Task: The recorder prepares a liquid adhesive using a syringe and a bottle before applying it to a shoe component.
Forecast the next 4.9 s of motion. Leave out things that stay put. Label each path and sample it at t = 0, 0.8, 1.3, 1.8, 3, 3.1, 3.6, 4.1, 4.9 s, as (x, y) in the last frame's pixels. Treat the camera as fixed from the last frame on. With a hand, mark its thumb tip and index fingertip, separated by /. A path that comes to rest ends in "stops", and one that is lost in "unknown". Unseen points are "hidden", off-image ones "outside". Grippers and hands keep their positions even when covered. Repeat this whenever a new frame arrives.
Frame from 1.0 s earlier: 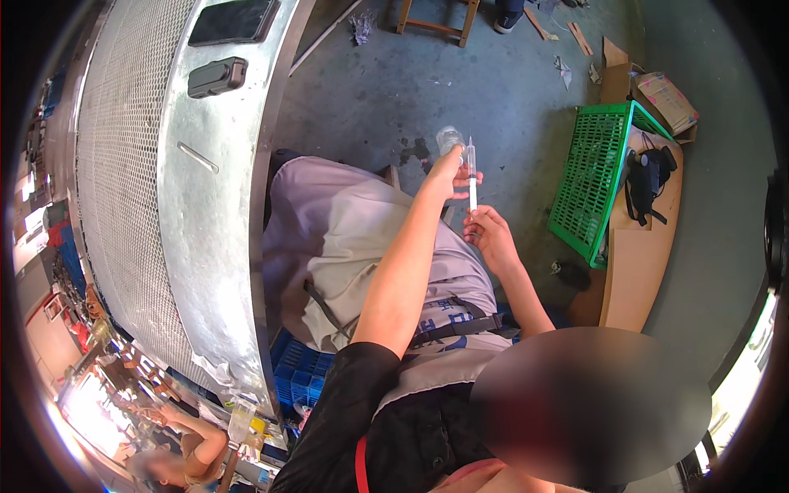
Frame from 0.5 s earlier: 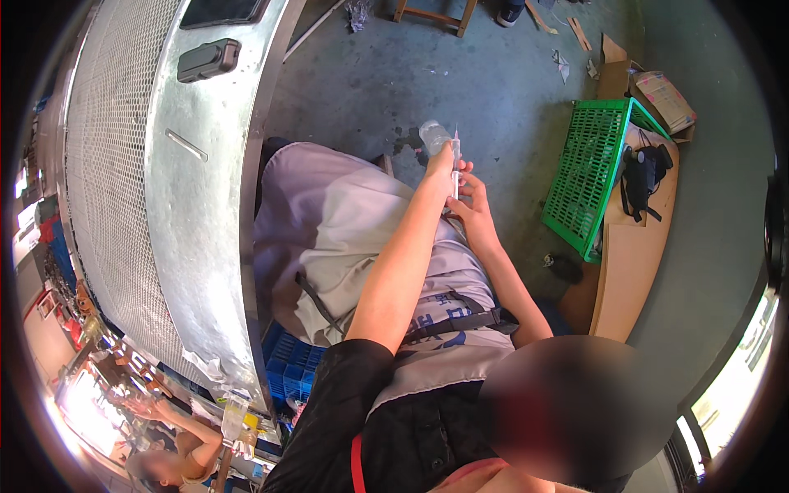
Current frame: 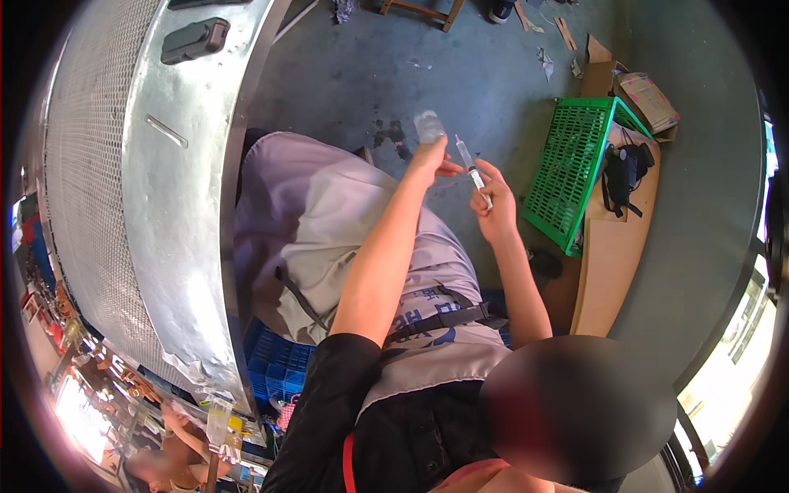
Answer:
clear syringe with white plunger: (470, 165) (498, 175) (494, 184) (498, 191) (500, 189) (494, 197) hidden hidden hidden
small clear plastic bottle: (430, 129) (425, 128) (420, 123) (425, 127) (418, 126) (409, 146) (302, 422) (269, 476) (277, 418)
left hand: (444, 136)/(447, 153) (448, 129)/(445, 149) (444, 124)/(443, 144) (444, 132)/(441, 151) (438, 130)/(425, 141) (435, 131)/(420, 134) (361, 270)/(334, 261) (262, 443)/(262, 444) (278, 424)/(292, 433)
right hand: (486, 189)/(481, 162) (513, 191)/(509, 172) (512, 201)/(507, 185) (510, 204)/(506, 190) (513, 195)/(509, 188) (507, 201)/(504, 195) (444, 145)/(443, 145) (415, 113)/(414, 115) (450, 98)/(448, 102)

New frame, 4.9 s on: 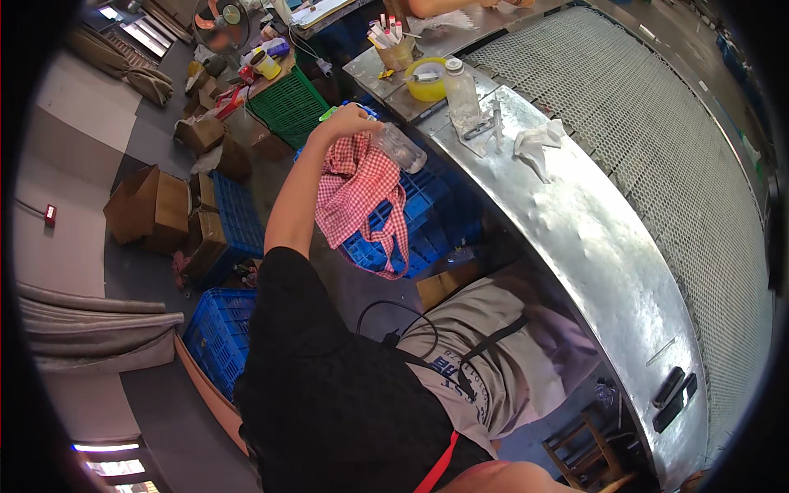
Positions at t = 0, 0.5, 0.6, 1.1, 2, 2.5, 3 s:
small clear plastic bottle: (399, 148) (400, 145) (399, 144) (404, 145) (437, 151) hidden hidden
left hand: (378, 127)/(354, 129) (376, 123)/(360, 128) (380, 124)/(367, 126) (401, 117)/(386, 101) (571, 322)/(581, 323) unknown
right hand: (517, 439)/(514, 435) (512, 439)/(508, 435) (512, 439)/(508, 435) (515, 443)/(509, 439) (484, 431)/(481, 429) (478, 444)/(477, 443) unknown

